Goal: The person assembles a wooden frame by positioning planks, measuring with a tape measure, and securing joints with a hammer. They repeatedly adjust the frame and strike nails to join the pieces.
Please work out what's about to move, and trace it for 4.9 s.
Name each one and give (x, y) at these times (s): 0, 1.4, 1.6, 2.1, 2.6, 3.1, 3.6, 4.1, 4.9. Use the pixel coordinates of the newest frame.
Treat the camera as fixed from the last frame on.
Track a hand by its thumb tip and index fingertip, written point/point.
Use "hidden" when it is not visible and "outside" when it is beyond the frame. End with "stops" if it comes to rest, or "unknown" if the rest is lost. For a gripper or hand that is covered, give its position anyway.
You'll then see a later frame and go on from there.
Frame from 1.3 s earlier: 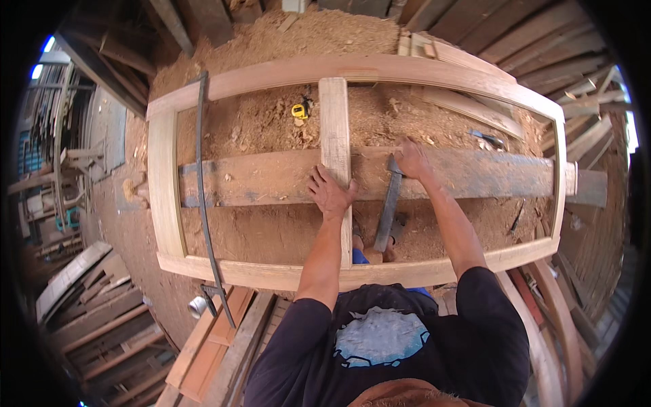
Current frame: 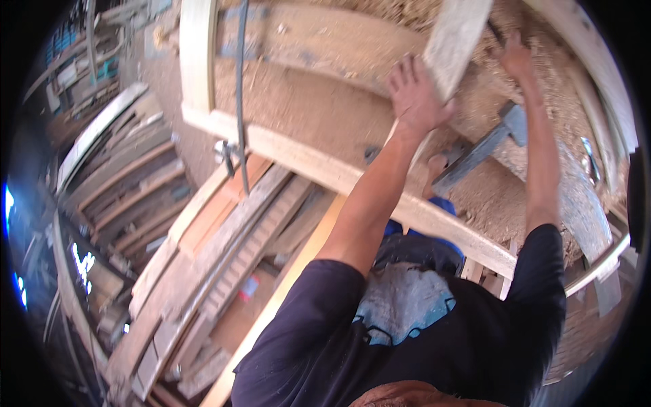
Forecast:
small hammer with wooden handle: (498, 37) (349, 141) (329, 135) (230, 153) (212, 169) (232, 148) (227, 152) (222, 142) (151, 107)
left hand: (450, 100)/(411, 57) (311, 195)/(318, 194) (293, 196)/(302, 193) (234, 178)/(241, 163) (216, 170)/(220, 158) (206, 132)/(197, 121) (212, 116)/(203, 99) (203, 93)/(203, 80) (205, 104)/(211, 95)
right hand: (493, 46)/(507, 30) (354, 175)/(362, 166) (338, 165)/(349, 153) (242, 174)/(251, 166) (223, 187)/(224, 171) (242, 167)/(248, 150) (234, 171)/(244, 159) (231, 161)/(240, 151) (162, 112)/(162, 98)

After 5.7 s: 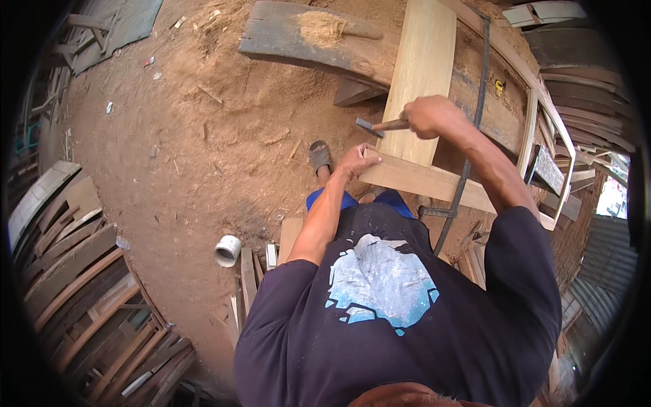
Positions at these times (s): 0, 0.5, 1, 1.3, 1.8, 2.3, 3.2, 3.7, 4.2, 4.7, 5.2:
small hammer with wooden handle: (391, 125) (333, 45) (339, 56) stops
wooden door frame: (530, 132) (530, 132) (525, 146) (522, 163) (511, 185) (515, 172) (509, 188) (516, 169) (524, 148) (516, 141) (515, 136)
left hand: (380, 165)/(375, 156) (380, 162)/(371, 151) (383, 154)/(371, 141) (381, 151)/(368, 140) (374, 147)/(362, 137) (371, 145)/(362, 135) (370, 145)/(361, 137) (369, 146)/(360, 138) (378, 148)/(371, 137) (372, 143)/(361, 138) (408, 165)/(400, 140)
right hand: (413, 126)/(409, 122) (344, 76)/(347, 61) (425, 188)/(430, 180) (405, 232)/(417, 226) (399, 225)/(399, 225) (402, 225)/(405, 223) (399, 226)/(405, 224) (397, 226)/(402, 221) (441, 207)/(447, 203) (486, 203)/(488, 202) (466, 201)/(472, 197)

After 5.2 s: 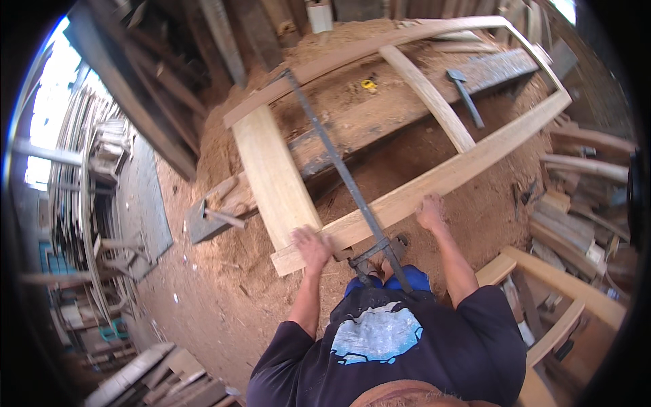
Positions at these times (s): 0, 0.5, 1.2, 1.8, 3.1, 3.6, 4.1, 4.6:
large dark square-headed mallet: (466, 97) (466, 97) (466, 97) (466, 97) (310, 126) (210, 238) (252, 224) (248, 225)
wooden door frame: (429, 97) (431, 96) (438, 98) (432, 96) (398, 88) (386, 148) (376, 168) (376, 161)
left hand: (326, 236)/(303, 226) (342, 242)/(324, 227) (347, 227)/(327, 223) (341, 230)/(322, 231) (302, 258)/(300, 255) (306, 258)/(302, 247) (309, 256)/(305, 244) (310, 256)/(307, 245)
right hand: (418, 210)/(425, 199) (416, 207)/(424, 196) (449, 187)/(449, 182) (480, 127)/(487, 114) (294, 112)/(295, 106) (219, 239)/(217, 230) (268, 235)/(268, 235) (265, 234)/(267, 233)

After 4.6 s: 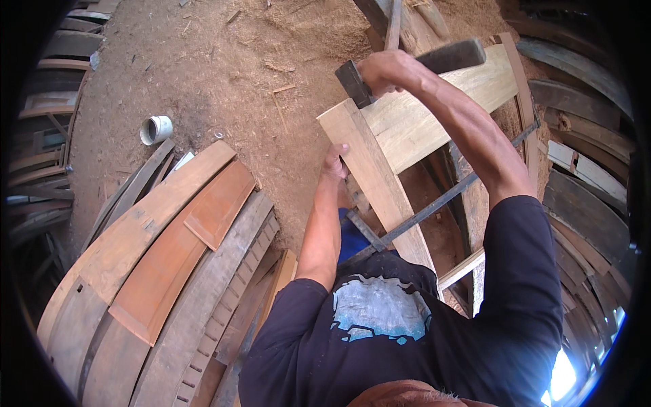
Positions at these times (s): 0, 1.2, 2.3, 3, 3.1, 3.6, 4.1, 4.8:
small hammer with wooden handle: (395, 20) (395, 20) (411, 13) (416, 205) (414, 202) (428, 206) (424, 205) (406, 230)
large dark square-headed mallet: (407, 67) (452, 164) (461, 133) stops
wooden door frame: (473, 263) (508, 248) (512, 234) (492, 260) (492, 261) (491, 259) (489, 262) (490, 275)
left hand: (347, 146)/(354, 129) (371, 120)/(349, 107) (357, 164)/(361, 150) (354, 158)/(358, 142) (355, 159)/(359, 142) (353, 158)/(358, 143) (360, 155)/(361, 147) (340, 197)/(330, 183)
right hand: (383, 85)/(379, 83) (443, 172)/(449, 159) (404, 38)/(407, 36) (409, 223)/(416, 219) (408, 221)/(416, 219) (414, 219)/(422, 218) (412, 224)/(414, 221) (388, 244)/(397, 237)

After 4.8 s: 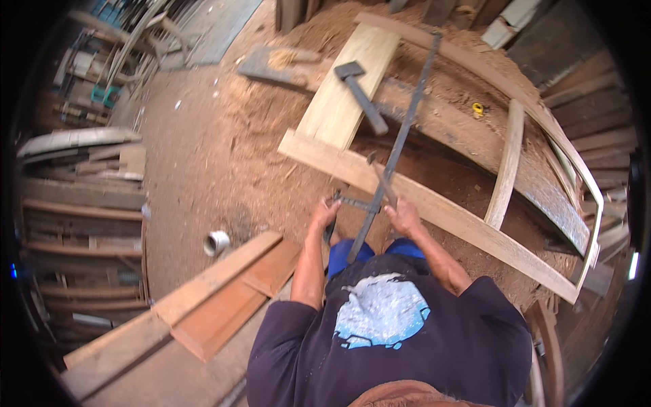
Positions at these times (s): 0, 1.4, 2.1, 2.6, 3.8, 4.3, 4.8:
small hammer with wooden handle: (384, 182) (385, 184) (336, 167) (335, 165) (340, 145) (339, 145) (363, 62)
long metal bar clamp: (399, 142) (418, 151) stops
wooden door frame: (508, 165) (507, 176) (492, 180) (487, 189) (503, 150) (503, 129) (504, 133)
left hand: (339, 201)/(331, 199) (322, 136)/(310, 110) (318, 141)/(318, 141) (322, 144)/(317, 143) (314, 131)/(315, 131) (353, 51)/(350, 56) (374, 36)/(375, 39)
right hand: (389, 208)/(399, 201) (379, 207)/(390, 206) (323, 179)/(330, 189) (324, 177)/(328, 189) (328, 162)/(334, 173) (327, 159)/(333, 170) (350, 75)/(361, 79)

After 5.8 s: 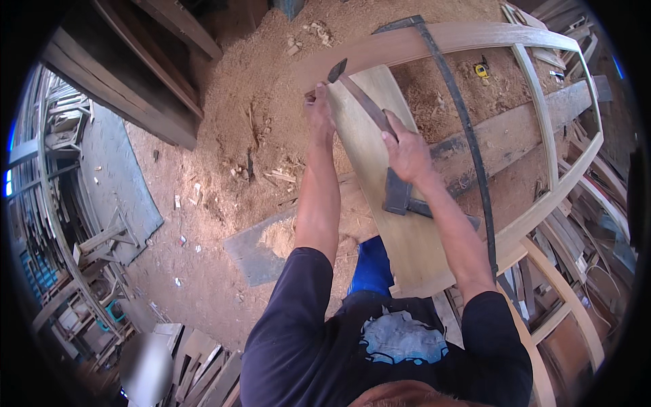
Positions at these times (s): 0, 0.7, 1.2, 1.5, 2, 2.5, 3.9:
small hammer with wooden handle: (366, 104) (378, 125) stops
long metal bar clamp: (473, 148) (473, 148) (473, 148) (441, 174) (440, 177) (444, 173) (423, 208)
wooden door frame: (542, 114) (543, 115) (552, 194) (518, 217) (552, 192) (554, 162) (554, 162)
left hand: (321, 83)/(319, 83) (319, 87)/(313, 86) (374, 258)/(368, 260) (382, 257)/(371, 252) (381, 261)/(379, 254) (429, 295)/(427, 282) (447, 278)/(446, 273)
right hand: (387, 136)/(391, 115) (452, 207)/(457, 195) (458, 297)/(469, 291) (451, 289)/(457, 285) (451, 292)/(457, 286) (455, 295)/(459, 289) (450, 305)/(448, 296)

